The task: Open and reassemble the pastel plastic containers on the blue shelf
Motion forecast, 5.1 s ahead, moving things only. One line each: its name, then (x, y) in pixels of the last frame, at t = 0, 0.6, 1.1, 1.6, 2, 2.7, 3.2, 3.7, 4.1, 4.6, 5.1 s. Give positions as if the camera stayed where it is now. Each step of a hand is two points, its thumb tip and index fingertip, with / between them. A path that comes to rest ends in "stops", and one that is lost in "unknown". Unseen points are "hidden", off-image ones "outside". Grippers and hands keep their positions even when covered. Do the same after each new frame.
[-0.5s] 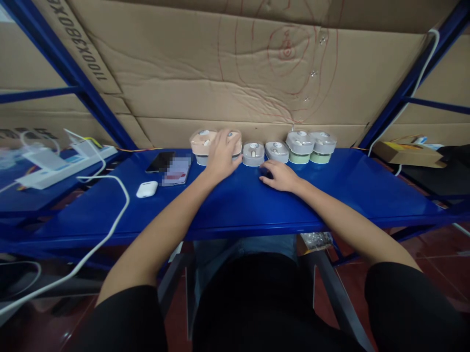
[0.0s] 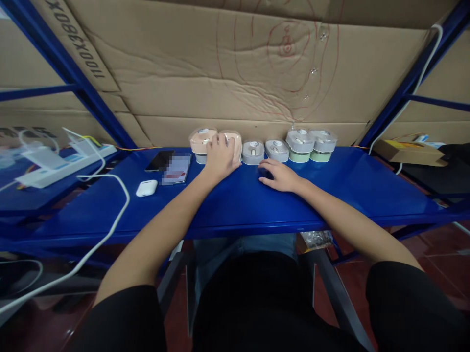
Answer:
peach slotted tray: (231, 149) (231, 152) (266, 182) (265, 179) (252, 163) (269, 183) (270, 182) (269, 182) (269, 181) (270, 182) (266, 182)
clear lid of peach box: (231, 141) (231, 145) (266, 175) (295, 166) (294, 173) (295, 163) (270, 171) (268, 174) (269, 173) (270, 174) (266, 177)
left hand: (240, 164)/(236, 143) (240, 167)/(236, 142) (264, 198)/(269, 162) (255, 191)/(265, 181) (249, 172)/(245, 171) (267, 196)/(269, 181) (268, 199)/(263, 154) (268, 196)/(262, 155) (266, 196)/(261, 154) (266, 197)/(261, 153) (262, 196)/(261, 160)
right hand: (259, 179)/(255, 170) (265, 173)/(263, 164) (266, 198)/(255, 163) (283, 164)/(291, 167) (280, 175)/(287, 169) (284, 172)/(291, 158) (271, 189)/(259, 158) (268, 189)/(254, 167) (268, 190)/(257, 165) (269, 190)/(256, 168) (269, 198)/(257, 164)

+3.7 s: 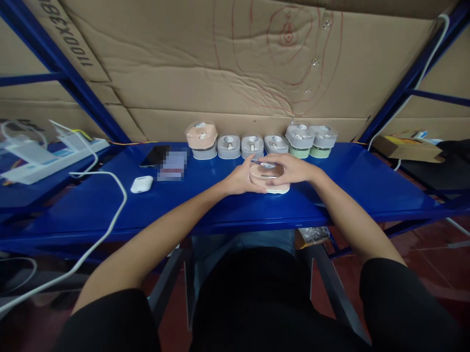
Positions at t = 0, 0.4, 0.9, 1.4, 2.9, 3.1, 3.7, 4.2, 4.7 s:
peach slotted tray: (268, 178) (269, 177) (270, 178) (265, 178) (277, 139) stops
clear lid of peach box: (267, 170) (268, 169) (269, 170) (265, 173) (277, 131) stops
cream base of peach box: (274, 190) (274, 190) (274, 190) (266, 188) hidden (278, 147) stops
gray slotted tray: (229, 148) (229, 148) (229, 148) (229, 148) (247, 175) (260, 179) (262, 169) (244, 153) (264, 180)
clear lid of gray box: (229, 142) (229, 142) (229, 142) (229, 142) (247, 169) (260, 172) (298, 163) (292, 161) (272, 161)
cream base of gray box: (229, 157) (229, 157) (229, 157) (229, 157) (244, 187) (260, 190) (264, 187) stops
left hand: (268, 193)/(261, 151) (265, 192)/(260, 149) (265, 193)/(260, 148) (261, 192)/(260, 156) (250, 187)/(257, 159) (257, 193)/(263, 156) (255, 177)/(254, 175) (240, 172)/(236, 166) (255, 198)/(258, 160)
right hand: (267, 185)/(253, 163) (267, 186)/(256, 161) (268, 186)/(255, 163) (269, 194)/(256, 159) (258, 163)/(260, 141) (261, 191)/(250, 154) (287, 172)/(289, 162) (287, 173)/(286, 154) (271, 180)/(264, 150)

